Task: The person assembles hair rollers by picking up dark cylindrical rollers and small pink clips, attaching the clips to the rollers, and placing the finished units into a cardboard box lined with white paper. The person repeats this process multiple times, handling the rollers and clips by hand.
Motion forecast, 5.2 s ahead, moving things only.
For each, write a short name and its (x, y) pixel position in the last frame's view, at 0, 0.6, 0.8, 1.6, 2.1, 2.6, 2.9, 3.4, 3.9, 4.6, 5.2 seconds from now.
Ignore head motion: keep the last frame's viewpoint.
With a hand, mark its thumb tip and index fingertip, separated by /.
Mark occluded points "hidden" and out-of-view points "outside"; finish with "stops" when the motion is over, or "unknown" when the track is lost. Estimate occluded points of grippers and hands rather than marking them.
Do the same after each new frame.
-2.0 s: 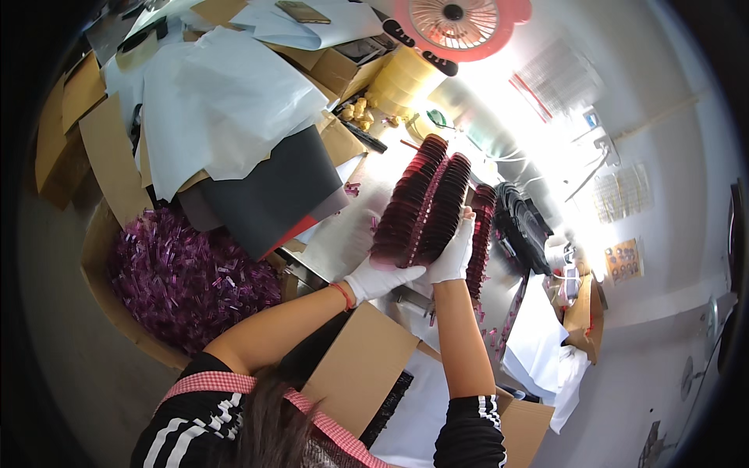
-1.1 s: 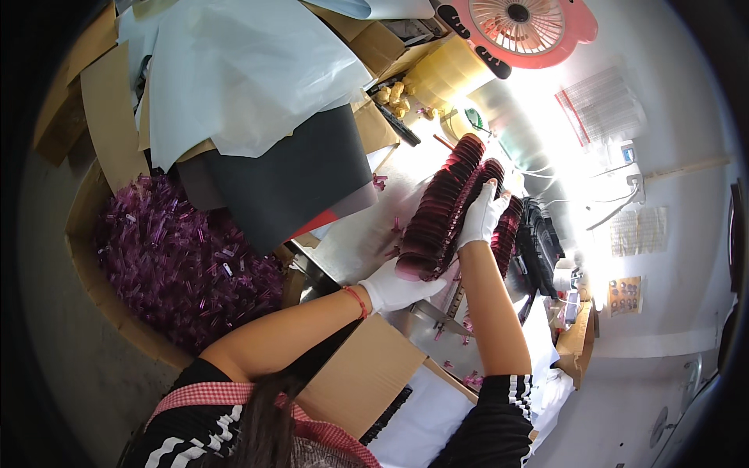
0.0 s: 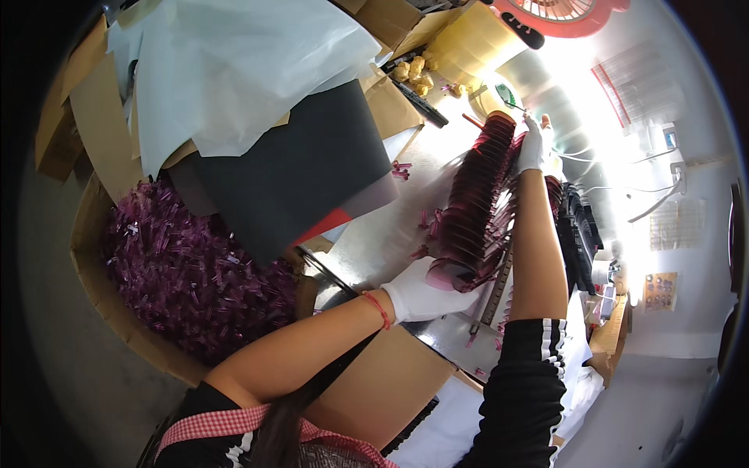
stack of dark purple lenses: (507, 193) (514, 177) (511, 173) (509, 211) (502, 231) (496, 266) (486, 291) (425, 377) (365, 362) (348, 352) (258, 392)
left hand: (477, 293)/(481, 275) (472, 295)/(469, 290) (468, 297)/(463, 290) (472, 291)/(466, 283) (478, 287)/(478, 272) (476, 295)/(480, 262) (473, 288)/(468, 262) (432, 384)/(420, 297) (358, 350)/(382, 330) (349, 348)/(360, 310) (259, 421)/(265, 334)
right hand: (525, 110)/(537, 109) (522, 125)/(519, 123) (516, 140)/(512, 135) (503, 204)/(499, 189) (502, 222)/(495, 211) (491, 280)/(485, 247) (484, 279)/(487, 256) (415, 381)/(438, 362) (475, 256)/(481, 248) (416, 294)/(422, 288) (447, 221)/(456, 216)

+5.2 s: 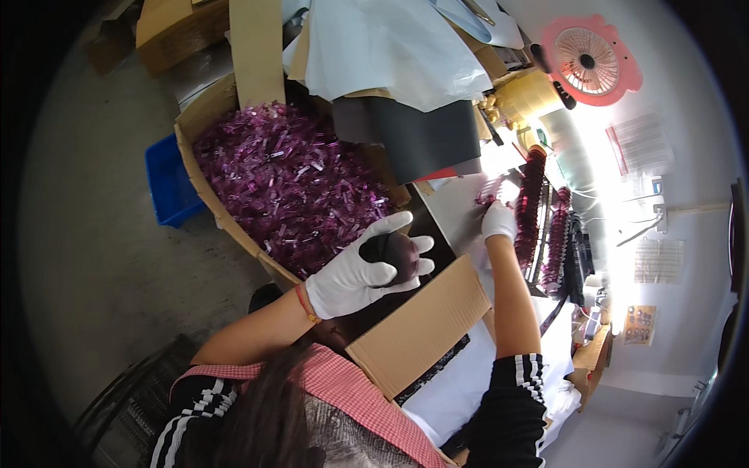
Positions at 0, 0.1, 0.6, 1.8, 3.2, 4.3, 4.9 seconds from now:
stack of dark purple lenses: (390, 257) (383, 255) (398, 293) (473, 395) (514, 397) (497, 393) (498, 393)
left hand: (391, 275)/(405, 217) (392, 289)/(401, 219) (404, 325)/(414, 247) (483, 387)/(477, 376) (479, 410)/(480, 392) (482, 384)/(490, 377) (483, 395)/(495, 376)
right hand: (487, 212)/(492, 211) (483, 205)/(493, 204) (490, 226)/(488, 218) (460, 403)/(484, 384) (504, 399)/(514, 391) (498, 401)/(506, 396) (504, 392)/(503, 391)

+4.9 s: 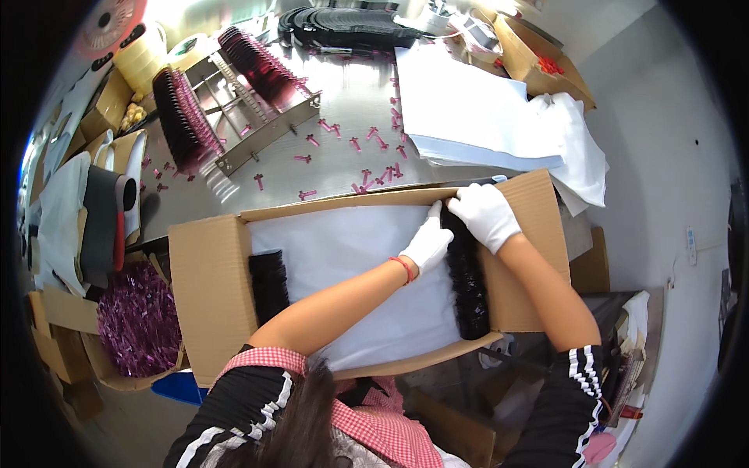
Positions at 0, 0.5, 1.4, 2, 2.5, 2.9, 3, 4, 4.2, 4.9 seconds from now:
metal lens rack: (240, 108) (240, 108) (240, 108) (235, 105) (232, 121) (232, 118) (234, 119) (238, 111) stops
stack of dark purple lenses: (180, 117) (180, 117) (180, 117) (180, 117) (187, 129) (194, 121) (194, 118) (202, 117) (197, 119) (217, 134)
left hand: (442, 237)/(437, 202) (445, 229)/(449, 217) (250, 232)/(263, 215) (174, 153)/(173, 146) (179, 142)/(177, 135) (203, 116)/(175, 115) (205, 114)/(174, 113) (218, 120)/(176, 115) (220, 112)/(175, 113) (221, 90)/(172, 95)
right hand: (458, 208)/(459, 207) (469, 215)/(469, 206) (385, 213)/(374, 200) (238, 181)/(258, 165) (214, 204)/(236, 181) (216, 200)/(232, 179) (219, 200)/(236, 180) (219, 175)/(232, 128) (218, 173)/(222, 134) (224, 174)/(227, 141)

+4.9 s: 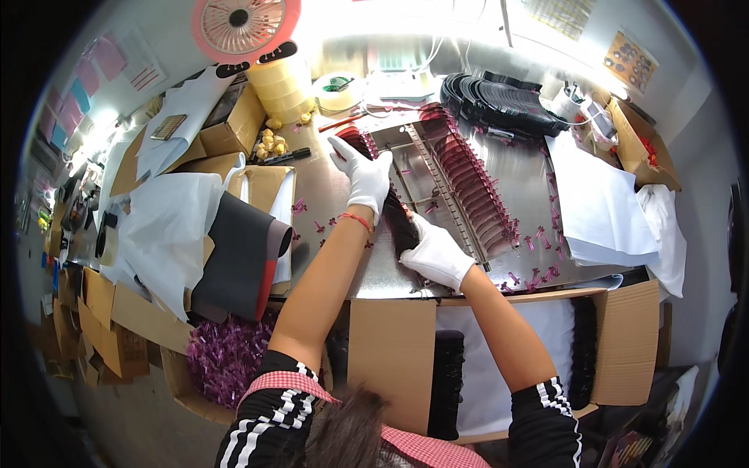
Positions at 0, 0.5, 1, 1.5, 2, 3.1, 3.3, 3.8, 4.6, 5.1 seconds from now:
stack of dark purple lenses: (392, 205) (387, 198) (387, 192) (379, 186) (386, 204) (414, 265) (402, 265) (284, 344) (314, 385) (439, 412)
single purple lens: hidden hidden hidden (351, 192) (351, 192) (351, 192) (351, 192) (341, 247) (323, 365) hidden
left hand: (387, 153)/(323, 141) (372, 123)/(326, 110) (377, 109)/(360, 108) (366, 108)/(366, 115) (377, 147)/(384, 153) (439, 277)/(433, 256) (399, 273)/(412, 258) (255, 345)/(272, 311) (276, 384)/(295, 361) (452, 431)/(462, 381)
right hand: (403, 252)/(400, 214) (404, 250)/(399, 208) (405, 250)/(404, 206) (403, 246)/(409, 200) (407, 264)/(432, 234) (402, 286)/(432, 206) (411, 286)/(426, 210) (355, 198)/(355, 188) (322, 376)/(326, 359) (450, 425)/(433, 412)

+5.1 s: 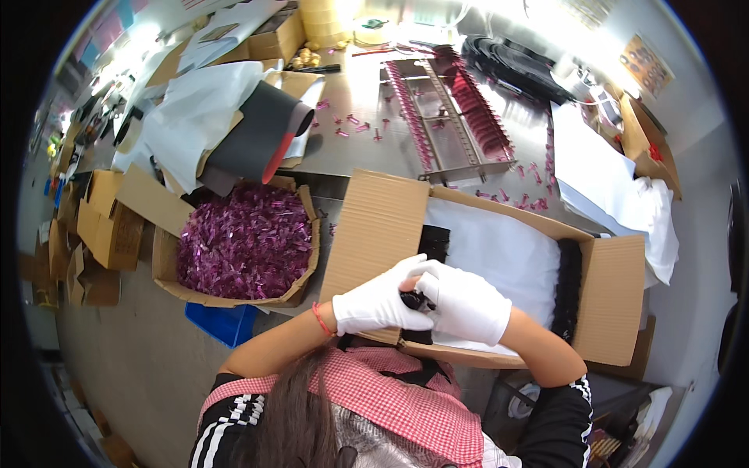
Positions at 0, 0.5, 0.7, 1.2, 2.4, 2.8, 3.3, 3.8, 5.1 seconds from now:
metal lens rack: (442, 117) (442, 117) (442, 117) (442, 117) (414, 112) (421, 106) (422, 104) (427, 114) (433, 116)
stack of dark purple lenses: (417, 300) (469, 217) (439, 222) stops
stack of dark purple lenses: (474, 103) (474, 103) (474, 103) (474, 103) (461, 92) (464, 95) (462, 107) (454, 118) (481, 138)
left hand: (427, 323)/(444, 269) (434, 225)/(446, 193) (429, 219)/(449, 203) (430, 222)/(441, 208) (473, 92)/(434, 74) (484, 85)/(440, 62) (475, 77)/(443, 54) (465, 68)/(449, 59) (486, 161)/(490, 149)
right hand: (427, 314)/(411, 290) (466, 230)/(480, 213) (444, 231)/(446, 211) (427, 233)/(445, 214) (376, 168)/(365, 156) (385, 163)/(382, 154) (393, 166)/(397, 170) (391, 174)/(400, 176) (474, 156)/(501, 125)

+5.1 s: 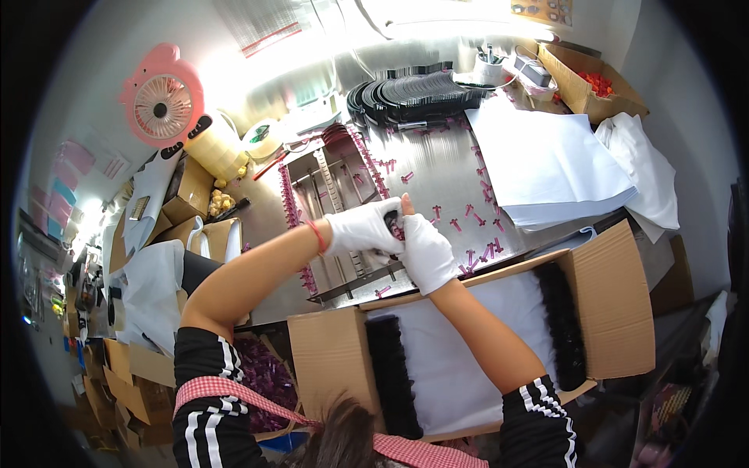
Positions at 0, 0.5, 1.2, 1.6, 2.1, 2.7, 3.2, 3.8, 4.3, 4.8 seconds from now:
stack of dark purple lenses: (393, 222) (302, 143) (355, 156) (335, 169) (254, 350) (228, 399) (228, 410) (430, 325) (406, 300) (395, 310)
left hand: (405, 248)/(409, 226) (322, 149)/(321, 144) (365, 159)/(367, 143) (351, 177)/(351, 172) (277, 353)/(241, 319) (247, 395)/(225, 388) (249, 408)/(241, 398) (388, 333)/(381, 307) (380, 335)/(379, 309) (391, 357)/(386, 323)
right hand: (400, 236)/(409, 193) (378, 232)/(397, 188) (365, 159)/(377, 144) (382, 151)/(388, 133) (242, 333)/(251, 315) (227, 388)/(218, 373) (252, 402)/(234, 387) (428, 340)/(435, 317) (410, 310)/(414, 289) (402, 311)/(414, 291)

